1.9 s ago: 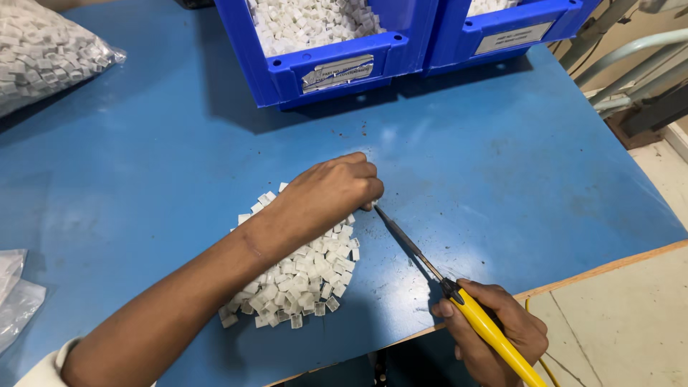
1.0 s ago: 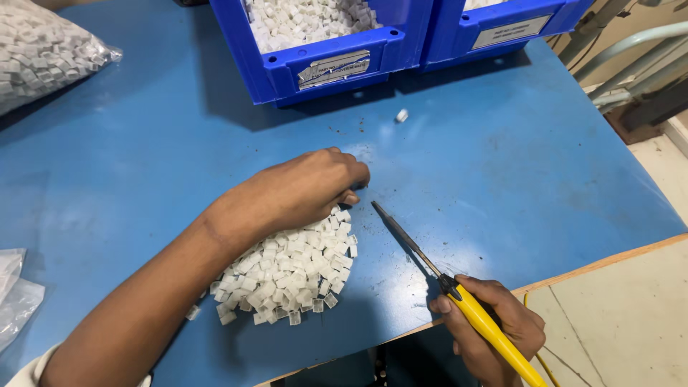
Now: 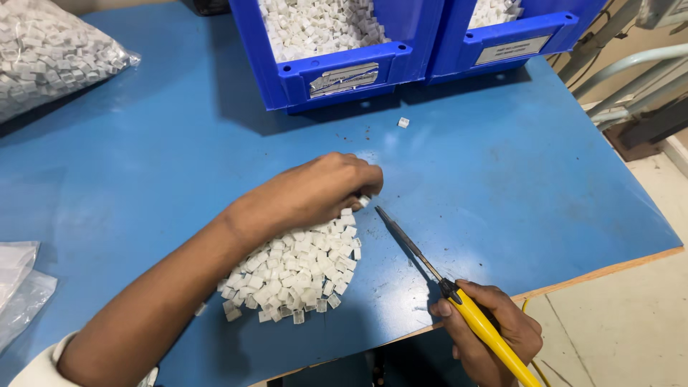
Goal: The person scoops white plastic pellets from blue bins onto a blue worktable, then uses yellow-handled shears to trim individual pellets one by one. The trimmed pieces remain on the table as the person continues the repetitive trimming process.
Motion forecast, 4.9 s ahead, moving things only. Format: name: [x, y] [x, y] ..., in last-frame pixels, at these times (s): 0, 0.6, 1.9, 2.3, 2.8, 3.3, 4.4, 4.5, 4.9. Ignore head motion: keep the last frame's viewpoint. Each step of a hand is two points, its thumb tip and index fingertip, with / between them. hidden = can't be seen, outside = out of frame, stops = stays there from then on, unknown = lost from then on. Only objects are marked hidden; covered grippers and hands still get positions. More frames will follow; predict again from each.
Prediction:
small white plastic piece: [364, 200] [367, 199] [370, 200] [370, 201] [370, 202] [374, 209] [431, 155] stops
left hand: [361, 203]/[366, 196] [366, 200]/[362, 197] [362, 198]/[365, 196] [366, 200]/[376, 201] [366, 206]/[371, 201] [369, 210]/[368, 208] [348, 199]/[342, 188] [352, 197]/[344, 191] [356, 200]/[354, 200]

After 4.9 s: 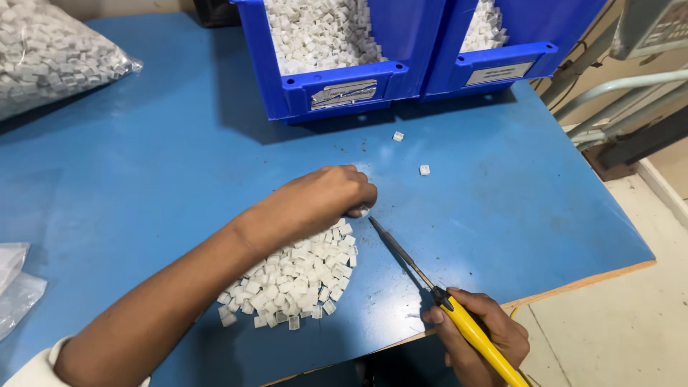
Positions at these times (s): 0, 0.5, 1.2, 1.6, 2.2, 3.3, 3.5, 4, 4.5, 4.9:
small white plastic piece: [364, 212] [370, 216] [368, 206] [369, 205] [373, 215] [458, 132] stops
left hand: [356, 208]/[354, 209] [364, 213]/[361, 215] [361, 204]/[380, 197] [369, 212]/[368, 205] [367, 213]/[365, 213] [345, 214]/[339, 204] [335, 211]/[332, 205] [361, 199]/[361, 200] [358, 207]/[362, 208] [357, 216]/[360, 203]

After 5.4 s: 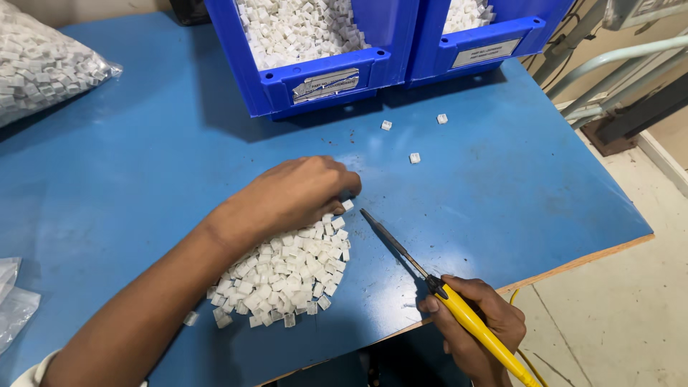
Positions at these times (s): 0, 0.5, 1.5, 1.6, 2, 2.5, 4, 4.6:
small white plastic piece: [347, 204] [353, 206] [359, 207] [359, 205] [355, 204] [351, 202] [391, 171] [409, 157]
left hand: [341, 209]/[342, 198] [346, 204]/[348, 205] [353, 205]/[354, 207] [352, 202]/[355, 204] [348, 202]/[368, 199] [345, 202]/[347, 200] [347, 209]/[341, 197] [354, 214]/[353, 210]

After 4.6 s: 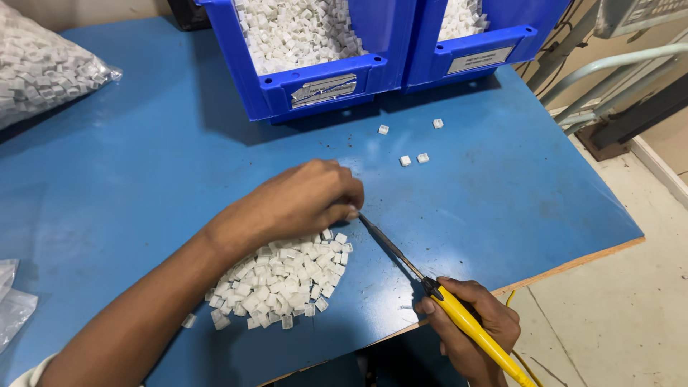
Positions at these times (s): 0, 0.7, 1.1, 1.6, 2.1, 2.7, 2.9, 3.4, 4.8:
small white plastic piece: hidden [337, 210] [347, 206] [350, 210] [357, 211] [353, 207] [355, 209] [353, 210] [427, 120]
left hand: [351, 216]/[350, 213] [330, 215]/[331, 209] [343, 212]/[337, 206] [350, 210]/[348, 208] [351, 211]/[352, 211] [340, 201]/[369, 198] [348, 207]/[364, 200] [344, 206]/[348, 207] [341, 231]/[334, 220]

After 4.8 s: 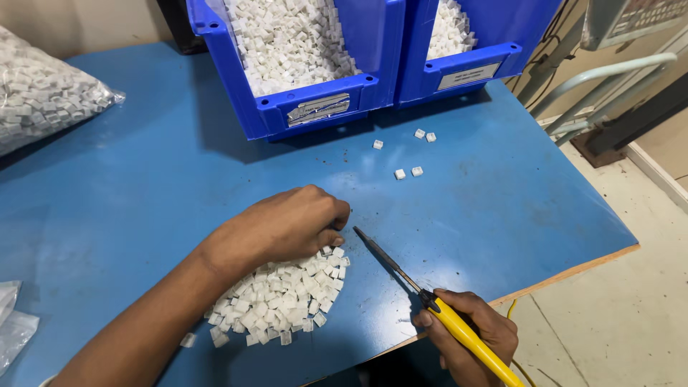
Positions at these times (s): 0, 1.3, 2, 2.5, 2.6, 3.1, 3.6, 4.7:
small white plastic piece: hidden [343, 220] [351, 226] [350, 222] [349, 220] [349, 222] [350, 229] [408, 161]
left hand: [337, 244]/[331, 234] [345, 230]/[340, 218] [346, 224]/[347, 227] [342, 220]/[346, 219] [341, 221]/[358, 213] [348, 231]/[350, 219] [343, 224]/[349, 226] [339, 241]/[342, 218]

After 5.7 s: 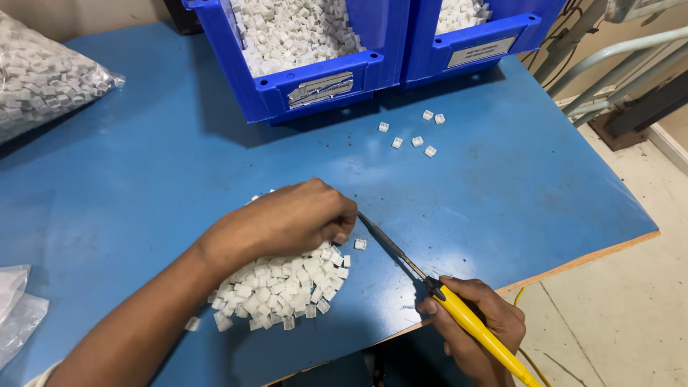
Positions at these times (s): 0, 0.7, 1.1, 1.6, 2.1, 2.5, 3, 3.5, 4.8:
small white plastic piece: hidden [349, 200] [346, 204] [355, 210] [357, 211] [356, 211] [354, 211] [352, 210] [401, 152]
left hand: [341, 234]/[337, 239] [346, 206]/[349, 194] [347, 214]/[341, 198] [347, 208]/[347, 210] [351, 211]/[349, 212] [351, 208]/[352, 209] [351, 211]/[364, 205] [340, 207]/[347, 208] [355, 224]/[350, 203]

